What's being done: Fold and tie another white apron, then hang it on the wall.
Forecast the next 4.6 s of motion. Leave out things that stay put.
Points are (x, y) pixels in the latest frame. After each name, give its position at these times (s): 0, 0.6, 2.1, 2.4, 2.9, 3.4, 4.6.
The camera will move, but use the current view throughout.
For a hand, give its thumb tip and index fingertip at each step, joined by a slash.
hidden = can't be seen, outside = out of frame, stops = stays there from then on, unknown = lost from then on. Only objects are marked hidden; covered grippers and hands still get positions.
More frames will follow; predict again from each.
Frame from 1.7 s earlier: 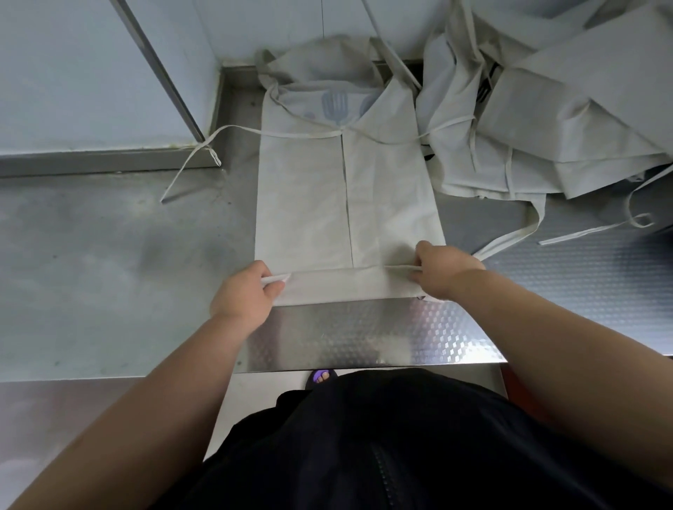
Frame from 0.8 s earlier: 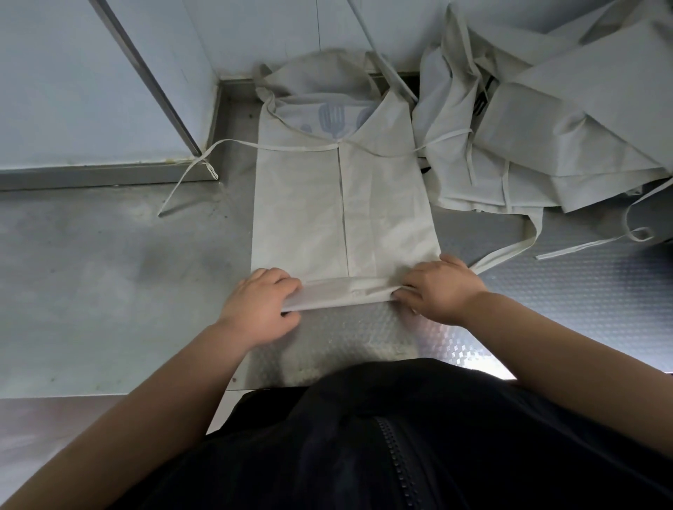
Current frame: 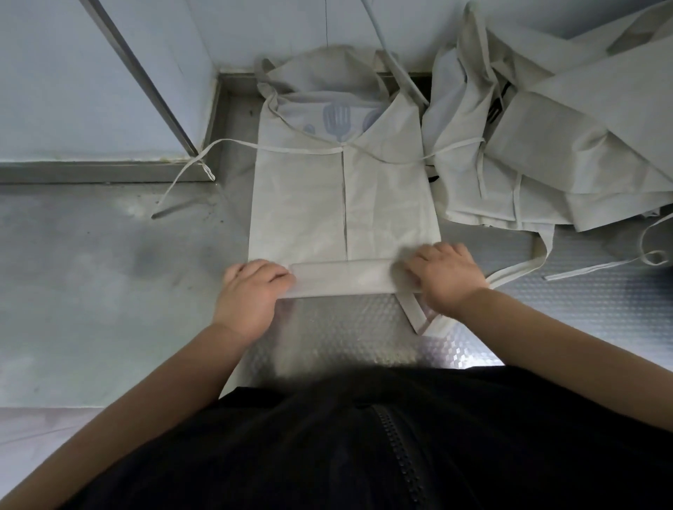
white apron with cooking print: (343, 195) (343, 179) (337, 167) (339, 166) (339, 170) (339, 178) (328, 266)
left hand: (263, 290)/(287, 276) (276, 260)/(286, 260) (299, 266)/(294, 252) (291, 226)/(287, 229) (309, 265)/(297, 229) (278, 242)/(300, 216) (282, 341)/(286, 302)
right hand: (421, 279)/(404, 255) (406, 268)/(408, 259) (380, 261)/(380, 230) (382, 234)/(404, 239) (370, 260)/(373, 228) (398, 232)/(385, 218) (383, 318)/(375, 296)

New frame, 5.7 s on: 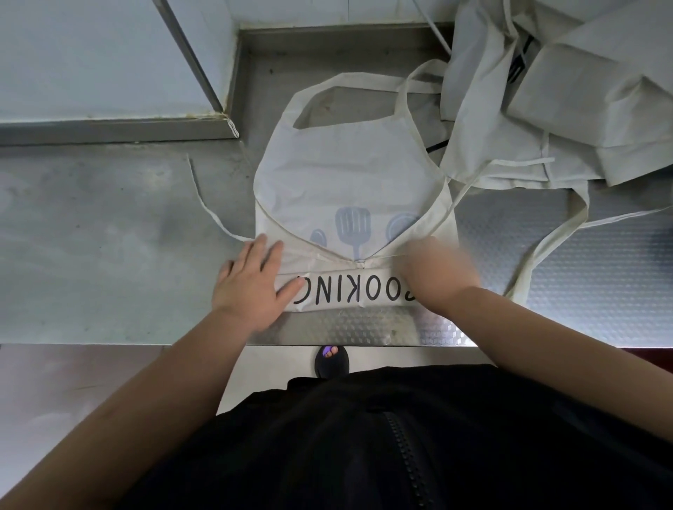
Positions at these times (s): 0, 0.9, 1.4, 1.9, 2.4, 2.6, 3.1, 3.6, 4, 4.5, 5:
white apron with cooking print: (353, 216) (353, 217) (353, 205) (352, 202) (355, 223) (353, 224) (359, 220) (361, 221) (358, 203) (360, 211) (352, 213)
left hand: (299, 276)/(280, 239) (309, 296)/(311, 285) (277, 247)/(282, 241) (325, 289)/(308, 243) (288, 253)/(295, 242) (279, 262)/(303, 243) (314, 235)/(310, 226) (332, 271)/(334, 220) (324, 195)/(315, 190) (338, 214)/(331, 211) (291, 209)/(236, 203)
right hand: (402, 259)/(414, 250) (392, 304)/(399, 279) (417, 240)/(412, 228) (396, 255)/(404, 243) (414, 251)/(417, 242) (413, 263)/(407, 258) (398, 244)/(419, 241) (375, 268)/(390, 229) (399, 207)/(400, 195) (385, 214)/(407, 217) (368, 215)/(380, 208)

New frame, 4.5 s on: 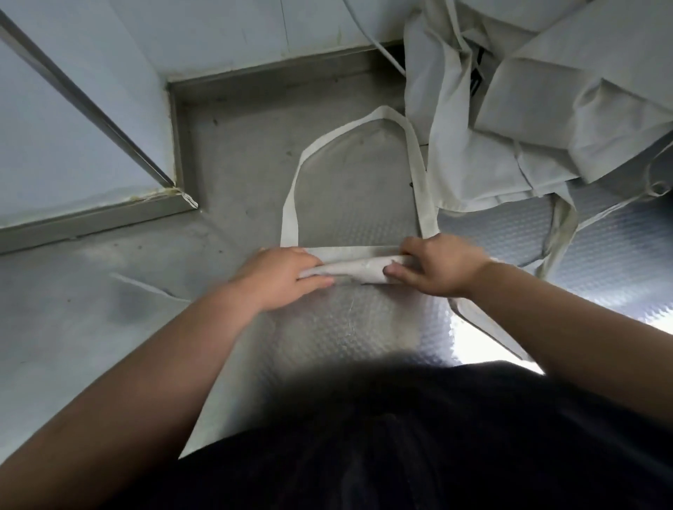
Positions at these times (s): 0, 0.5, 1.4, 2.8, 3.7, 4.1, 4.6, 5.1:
white apron with cooking print: (357, 265) (349, 268) (383, 271) (392, 268) (394, 272) (398, 274) stops
left hand: (336, 278)/(323, 268) (280, 279)/(215, 288) (356, 283)/(338, 258) (388, 267)/(377, 254) (387, 249)/(402, 248) (392, 256)/(405, 263) (389, 256)/(401, 271) (391, 258)/(398, 250)
right hand: (387, 266)/(406, 259) (367, 269)/(375, 254) (394, 272)/(399, 260) (399, 277)/(392, 248) (386, 262)/(394, 271) (394, 250)/(402, 266) (380, 241)/(395, 270) (393, 262)/(394, 271)

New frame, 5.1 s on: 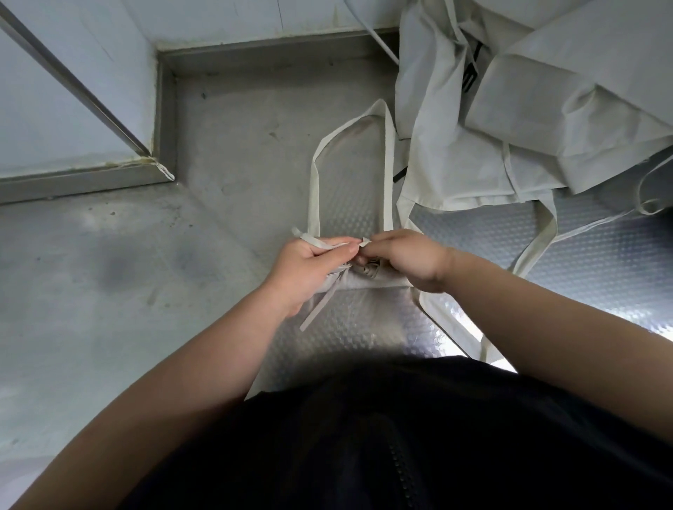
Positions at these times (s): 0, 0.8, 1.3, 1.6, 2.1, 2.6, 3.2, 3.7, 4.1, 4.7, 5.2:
white apron with cooking print: (361, 269) (354, 271) (352, 278) (355, 280) (353, 287) (342, 268) (334, 216) (338, 217) (347, 223) (342, 231) (344, 236)
left hand: (354, 248)/(361, 241) (318, 257)/(325, 263) (306, 272)/(307, 285) (312, 280)/(272, 258) (317, 310)/(314, 285) (296, 247)/(291, 269) (322, 212)/(306, 214) (323, 213)/(293, 201) (345, 240)/(328, 246) (332, 237)/(317, 246) (323, 242)/(329, 251)
right hand: (356, 252)/(356, 262) (388, 249)/(408, 264) (402, 254)/(415, 261) (405, 262)/(399, 251) (388, 306)/(383, 284) (364, 281)/(389, 287) (356, 209)/(360, 211) (340, 202)/(371, 223) (348, 205)/(364, 224) (349, 221)/(377, 226) (342, 219)/(377, 232)

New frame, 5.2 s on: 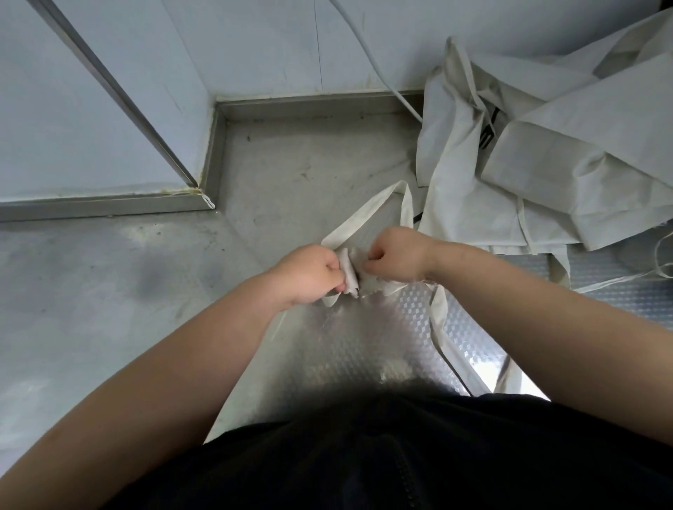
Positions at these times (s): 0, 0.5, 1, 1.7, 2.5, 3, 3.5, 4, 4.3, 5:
white apron with cooking print: (357, 272) (355, 269) (349, 274) (352, 278) (345, 275) (344, 276) (347, 271) (353, 274) (362, 277) (347, 271)
left hand: (338, 275)/(343, 285) (334, 283)/(345, 275) (340, 262)/(347, 259) (345, 270)/(348, 253) (339, 255)/(341, 253) (334, 250)/(335, 251) (324, 249)/(326, 250) (328, 263)/(329, 268) (341, 259)/(345, 265) (338, 246)/(339, 257)
right hand: (358, 257)/(387, 271) (380, 273)/(362, 268) (347, 260)/(351, 266) (343, 259)/(360, 282) (345, 255)/(344, 259) (337, 255)/(356, 263) (363, 242)/(359, 256) (393, 243)/(380, 246) (379, 238)/(384, 234) (356, 243)/(365, 269)

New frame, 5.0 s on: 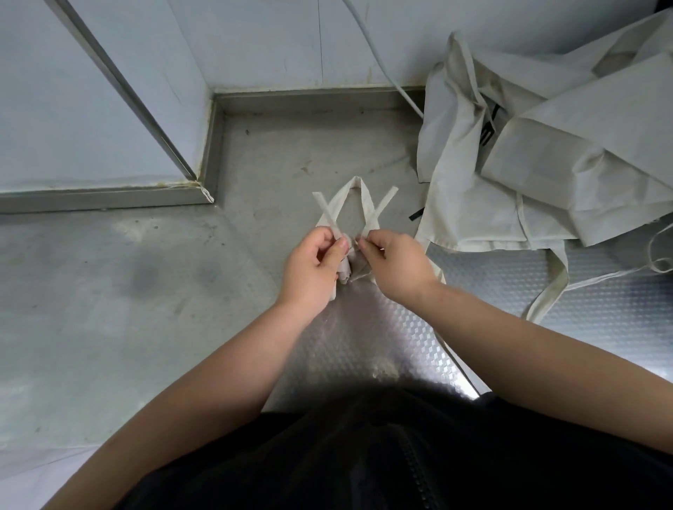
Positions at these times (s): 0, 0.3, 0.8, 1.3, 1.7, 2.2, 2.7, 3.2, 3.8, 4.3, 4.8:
white apron with cooking print: (352, 265) (346, 267) (351, 268) (352, 271) (354, 272) (347, 268) (340, 268) (236, 204) (349, 229) (322, 225) (331, 200)
left hand: (343, 240)/(344, 250) (342, 238)/(346, 257) (343, 256)/(341, 250) (337, 258)/(342, 256) (343, 255)/(343, 245) (319, 264)/(322, 264) (353, 289)/(333, 231) (225, 203)/(231, 202) (324, 247)/(290, 179) (224, 119)/(241, 112) outside
right hand: (360, 237)/(370, 263) (359, 250)/(353, 252) (350, 235)/(348, 249) (347, 253)/(343, 263) (349, 252)/(351, 260) (350, 248)/(350, 251) (341, 240)/(346, 251) (384, 217)/(389, 229) (337, 168)/(349, 172) (405, 87)/(407, 102) outside

